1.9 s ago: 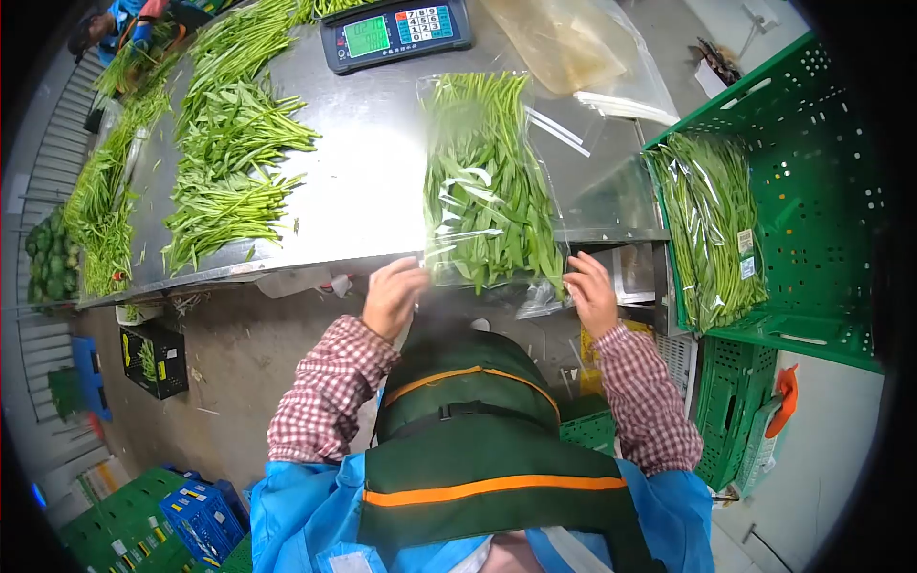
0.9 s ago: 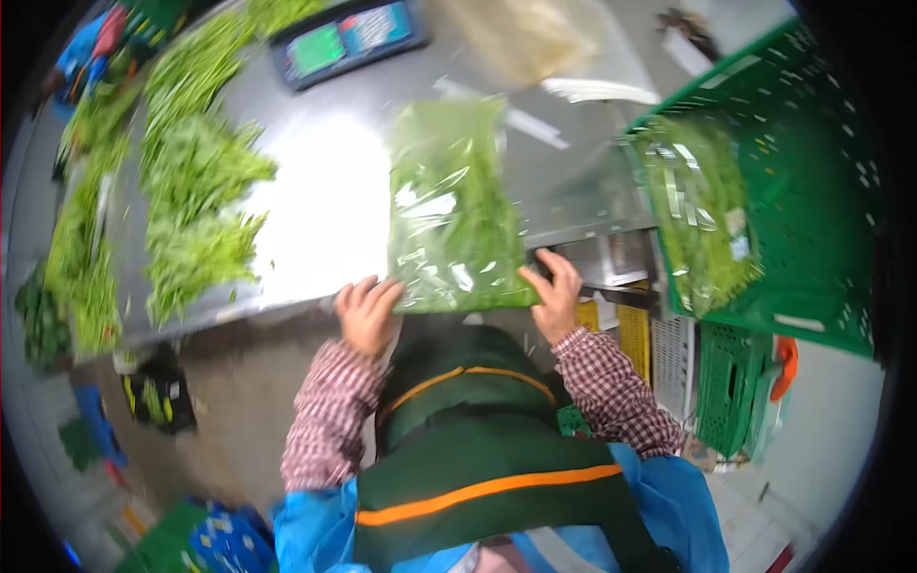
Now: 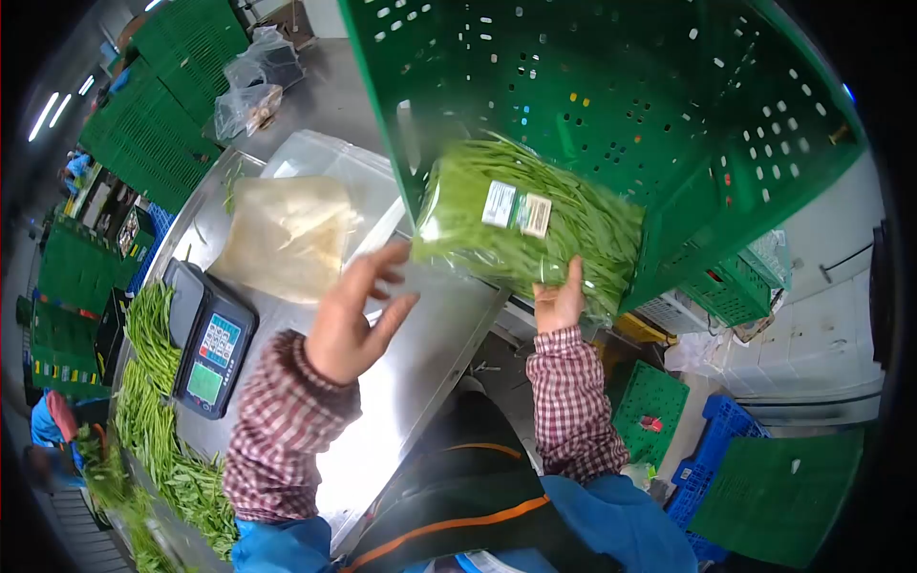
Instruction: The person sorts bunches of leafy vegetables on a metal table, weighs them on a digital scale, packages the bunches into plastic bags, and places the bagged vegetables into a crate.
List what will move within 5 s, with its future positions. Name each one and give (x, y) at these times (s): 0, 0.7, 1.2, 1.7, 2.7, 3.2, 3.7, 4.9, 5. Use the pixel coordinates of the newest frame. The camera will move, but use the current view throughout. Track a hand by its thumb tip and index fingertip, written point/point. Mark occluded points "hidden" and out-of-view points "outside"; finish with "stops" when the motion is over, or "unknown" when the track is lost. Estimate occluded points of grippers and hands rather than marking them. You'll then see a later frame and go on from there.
clear bag of leafy greens: (527, 222) (388, 271) stops
bunch of leafy greens: (269, 550) (269, 550) (269, 550) (265, 555) (258, 558) outside (121, 502) (139, 363) (139, 363)
left hand: (408, 299)/(403, 249) (326, 465)/(321, 456) (295, 559)/(305, 561) (262, 541)/(270, 539) (264, 543)/(264, 546) outside (132, 496)/(128, 494) (143, 419)/(137, 419) (141, 392)/(137, 396)
right hand: (580, 259)/(569, 252) (314, 435)/(327, 443) (251, 520)/(253, 517) (264, 534)/(272, 524) (271, 537)/(249, 526) (261, 521)/(245, 524) (270, 438)/(254, 421) (172, 327)/(180, 300) (162, 325)/(174, 295)

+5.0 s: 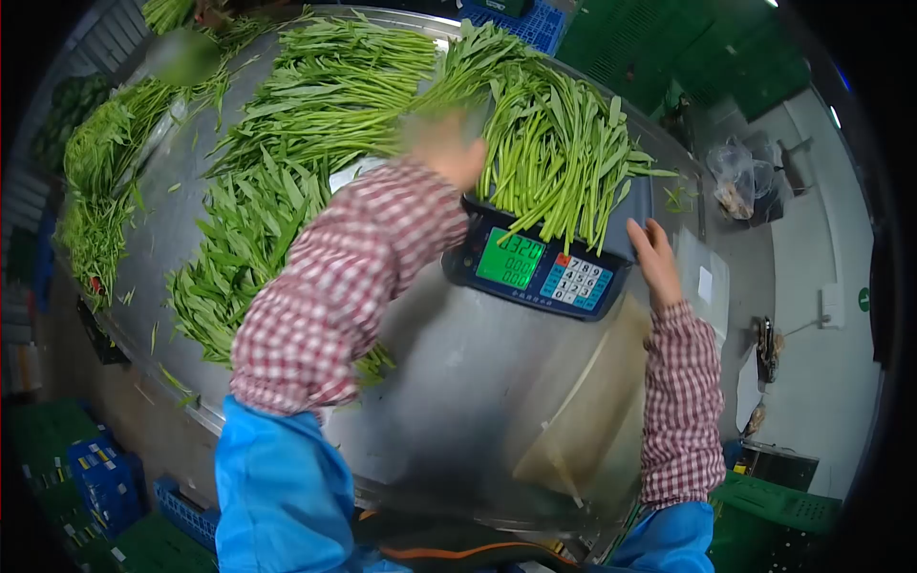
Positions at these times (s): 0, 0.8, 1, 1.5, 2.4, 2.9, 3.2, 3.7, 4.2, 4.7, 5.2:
bunch of leafy greens: (562, 155) (577, 154) (578, 148) (632, 182) (724, 428) (625, 403) (630, 456) (558, 492) (552, 463) (612, 569) (574, 564)
yellowish translucent plastic sheet: (587, 408) (587, 408) (587, 408) (587, 408) (618, 420) (633, 426) (631, 466) (557, 489) (558, 474) outside (580, 568)
clear plastic bag with label: hidden hidden hidden hidden hidden hidden hidden (707, 383) (707, 383) (652, 412) (638, 411)
left hand: (485, 142)/(458, 117) (548, 134)/(497, 113) (558, 148)/(515, 122) (615, 302)/(562, 204) (658, 503)/(669, 451) (566, 444)/(561, 412) (581, 425)/(589, 411) (514, 475)/(558, 458) (517, 461)/(507, 439) (563, 449)/(564, 438) (566, 458)/(568, 447)
right hand: (632, 224)/(649, 221) (580, 159)/(593, 167) (575, 144)/(568, 153) (640, 279)/(607, 253) (672, 491)/(668, 477) (647, 457)/(666, 446) (608, 514)/(599, 521) (586, 464)/(582, 444) (560, 502)/(577, 464) outside outside

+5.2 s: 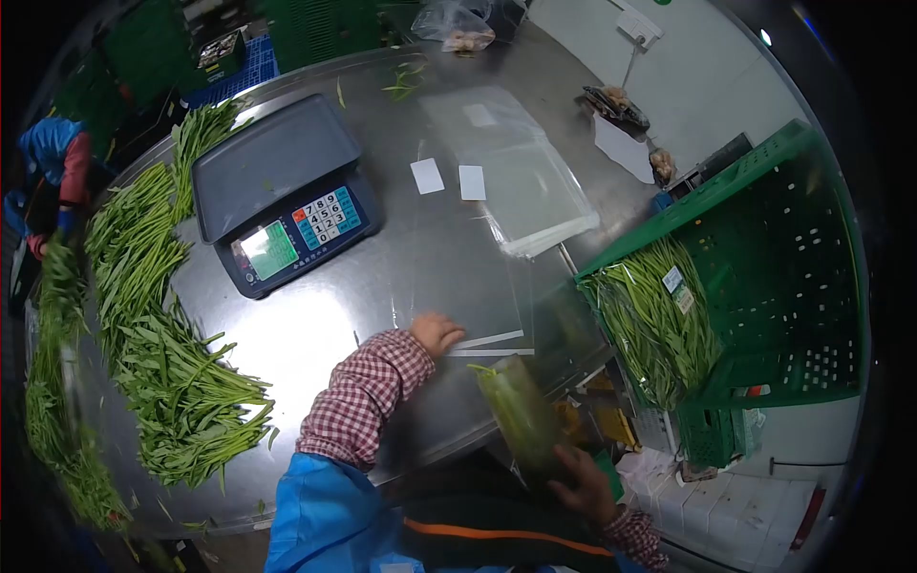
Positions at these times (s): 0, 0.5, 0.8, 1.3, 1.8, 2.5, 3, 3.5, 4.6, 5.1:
bunch of leafy greens: (527, 423) (522, 413) (505, 362) (477, 365) (487, 358) (497, 327) (468, 283) (457, 393) (474, 413) (472, 412)
yellowish translucent plastic sheet: (527, 423) (520, 412) (501, 362) (471, 366) (478, 349) (519, 312) (642, 131) (639, 176) (524, 255) (524, 255)
clear plastic bag with label: (458, 251) (456, 251) (486, 269) (480, 302) (487, 339) (482, 329) (469, 272) (463, 407) (476, 420) (474, 416)
left hand: (460, 340)/(457, 331) (452, 319)/(448, 317) (507, 324)/(506, 319) (435, 368)/(423, 355) (444, 419)/(439, 419) (424, 436)/(318, 264) (444, 340)/(406, 172) (462, 508)/(480, 495) (456, 503)/(459, 502) (437, 517)/(440, 508)
right hand: (554, 486)/(561, 448) (546, 468)/(550, 429) (509, 369)/(526, 330) (518, 380)/(515, 384) (548, 400)/(543, 402) (680, 419)/(681, 406) (794, 373)/(779, 340) (646, 310)/(650, 304) (480, 523)/(479, 519) (597, 474)/(587, 464)

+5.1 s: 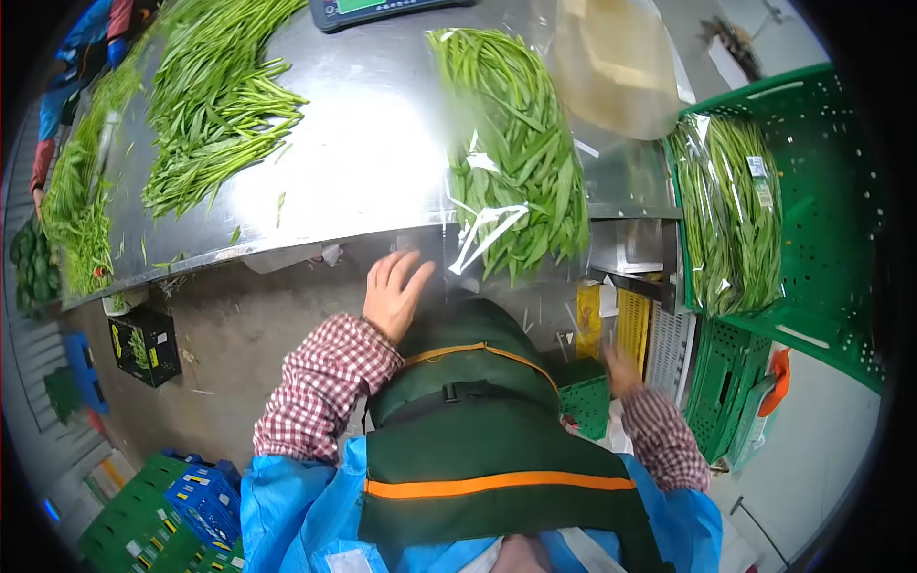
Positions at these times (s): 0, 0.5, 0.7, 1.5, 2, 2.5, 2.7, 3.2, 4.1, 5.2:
bunch of leafy greens: (513, 150) (526, 112) outside (432, 166) (434, 168) (424, 174) (418, 179) (424, 179) (419, 194) (421, 189)
clear plastic bag with label: (513, 158) (530, 120) outside (432, 166) (434, 168) (424, 174) (418, 179) (424, 179) (419, 194) (421, 189)
left hand: (418, 285)/(427, 266) (394, 145)/(418, 143) unknown
right hand: (610, 363)/(605, 344) (688, 182)/(683, 172) unknown

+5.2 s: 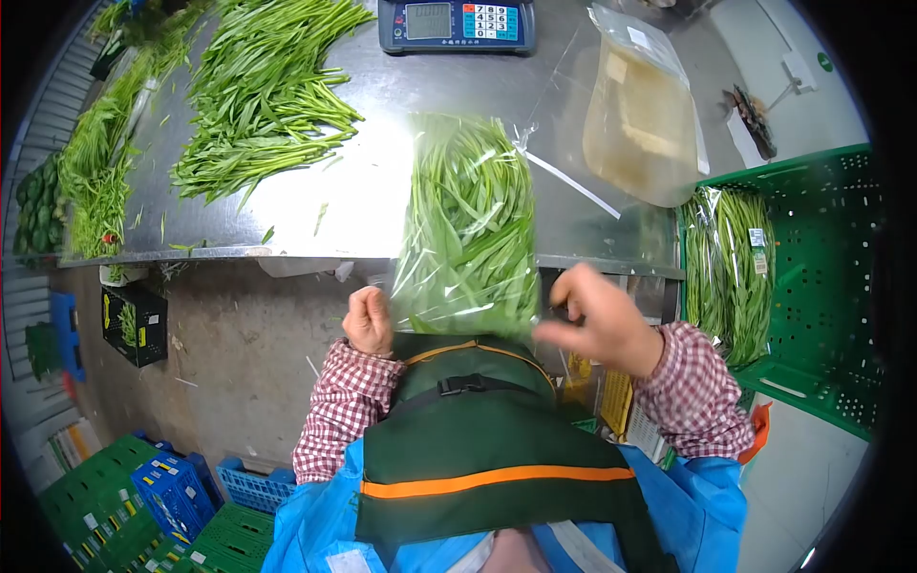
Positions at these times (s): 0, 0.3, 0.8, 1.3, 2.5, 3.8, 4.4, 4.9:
bunch of leafy greens: (467, 226) (456, 240) (461, 244) (461, 250) (461, 203) (461, 215) (475, 219) (479, 225)
clear plastic bag with label: (467, 226) (456, 240) (461, 248) (460, 253) (462, 209) (462, 222) (475, 225) (479, 230)
left hand: (373, 291)/(377, 290) (355, 314)/(360, 309) (488, 396)/(487, 372) (471, 399)/(479, 392) (497, 399)/(492, 393) (461, 356)/(469, 347) (412, 332)/(428, 314) (400, 308)/(410, 299)
right hand: (553, 328)/(564, 301) (528, 375)/(515, 340) (516, 356)/(516, 348) (511, 352)/(515, 348) (544, 227)/(552, 218) (534, 315)/(534, 322) (583, 321)/(585, 315) (599, 277)/(596, 268)

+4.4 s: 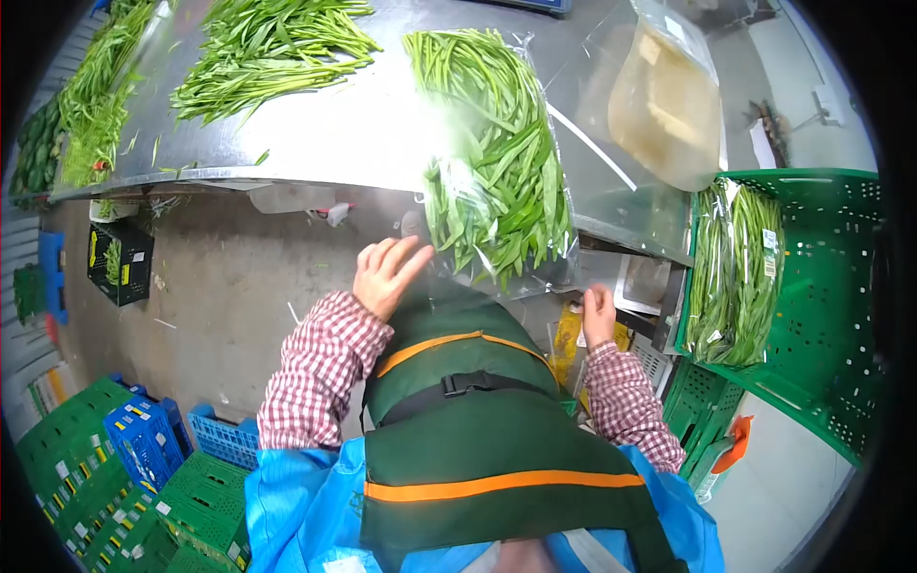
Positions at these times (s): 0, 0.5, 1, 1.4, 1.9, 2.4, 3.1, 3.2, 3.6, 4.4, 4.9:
bunch of leafy greens: (490, 155) (495, 157) (595, 13) (506, 157) (508, 140) (638, 107) (765, 272) (773, 271) (752, 239) stops
clear plastic bag with label: (490, 160) (495, 162) (597, 4) (506, 158) (508, 140) (639, 107) (765, 272) (773, 271) (752, 239) stops
left hand: (405, 269)/(425, 249) (399, 227)/(412, 217) unknown
right hand: (586, 290)/(589, 284) (619, 232)/(617, 222) unknown

